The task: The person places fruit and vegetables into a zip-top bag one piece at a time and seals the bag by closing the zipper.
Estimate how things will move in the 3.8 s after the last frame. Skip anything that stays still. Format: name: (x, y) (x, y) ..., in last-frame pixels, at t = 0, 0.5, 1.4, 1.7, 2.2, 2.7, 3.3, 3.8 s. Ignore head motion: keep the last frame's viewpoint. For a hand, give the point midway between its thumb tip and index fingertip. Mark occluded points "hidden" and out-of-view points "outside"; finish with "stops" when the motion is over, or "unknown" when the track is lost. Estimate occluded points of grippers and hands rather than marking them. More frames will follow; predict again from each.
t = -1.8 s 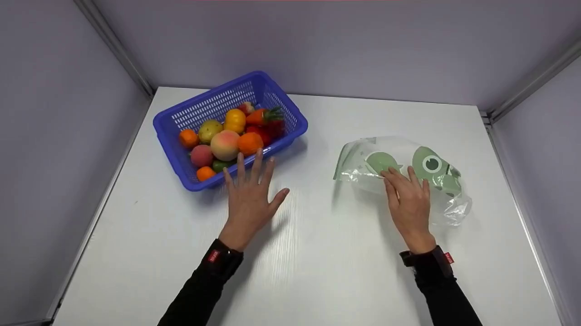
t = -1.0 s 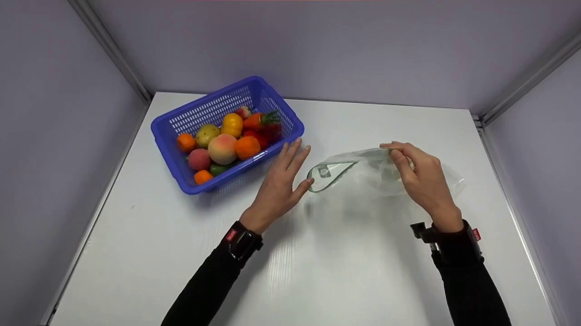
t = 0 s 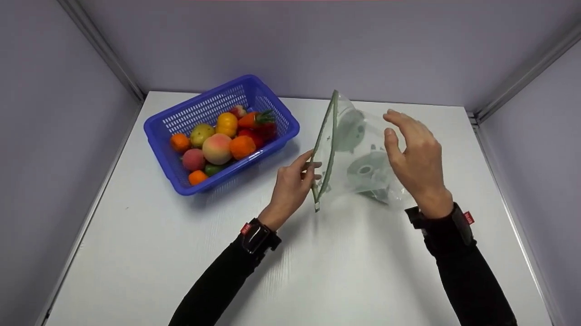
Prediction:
clear zip-top bag with green print: (361, 154) (367, 149) (357, 162) (356, 165) (366, 168) (368, 169) stops
left hand: (315, 159) (323, 159) (311, 168) (310, 171) (293, 157) (256, 135) (247, 148) (246, 144)
right hand: (386, 122) (341, 155) (376, 140) (370, 145) (365, 149) (364, 152) (363, 155) (362, 157)

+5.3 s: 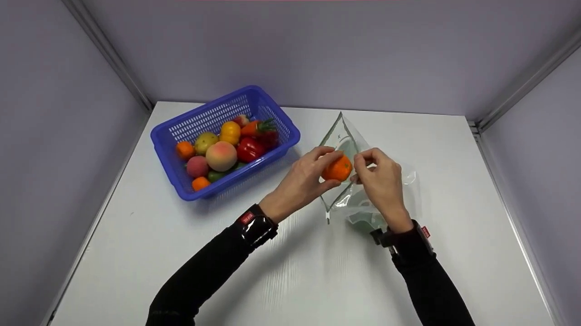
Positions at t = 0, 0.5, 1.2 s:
left hand: (340, 168) (314, 167) (243, 133)
right hand: (354, 158) (365, 159) (367, 160)

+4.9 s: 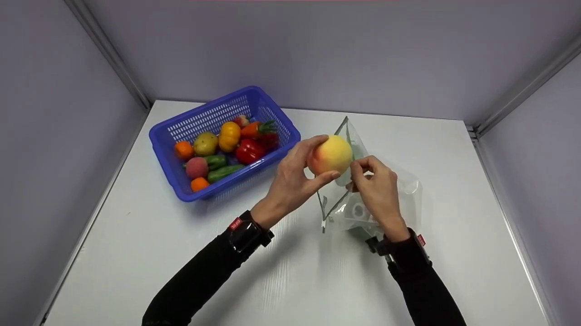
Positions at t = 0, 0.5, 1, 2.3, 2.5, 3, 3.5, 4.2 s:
clear zip-top bag with green print: (362, 182) (359, 182) (358, 184) (350, 171) (346, 154) (361, 159) (367, 157) (368, 158)
large orange: hidden hidden hidden (357, 202) (318, 174) (357, 178) stops
large yellow-pink peach: (330, 156) (332, 166) (332, 177) (333, 206) (317, 198) (352, 206) stops
left hand: (331, 156) (334, 167) (333, 179) (323, 154) (331, 133) (327, 145) (299, 151) (263, 160)
right hand: (350, 166) (352, 164) (354, 164) (379, 151) (396, 139) (406, 137) stops

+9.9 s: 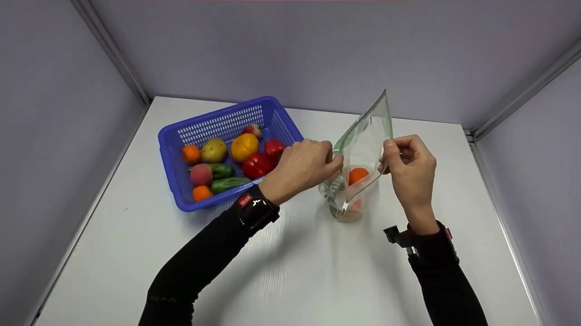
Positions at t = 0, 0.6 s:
carrot with green leaves: (351, 170) (339, 180)
left hand: (332, 159) (314, 141)
right hand: (386, 143) (400, 136)

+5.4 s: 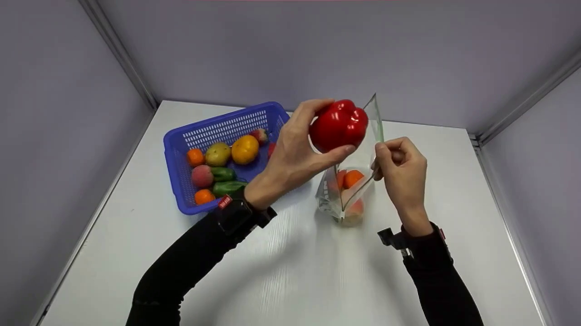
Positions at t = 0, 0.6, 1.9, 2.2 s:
large red bell pepper: (339, 127) (360, 153) (346, 173) (346, 173)
left hand: (342, 125) (363, 150) (331, 144) (295, 136)

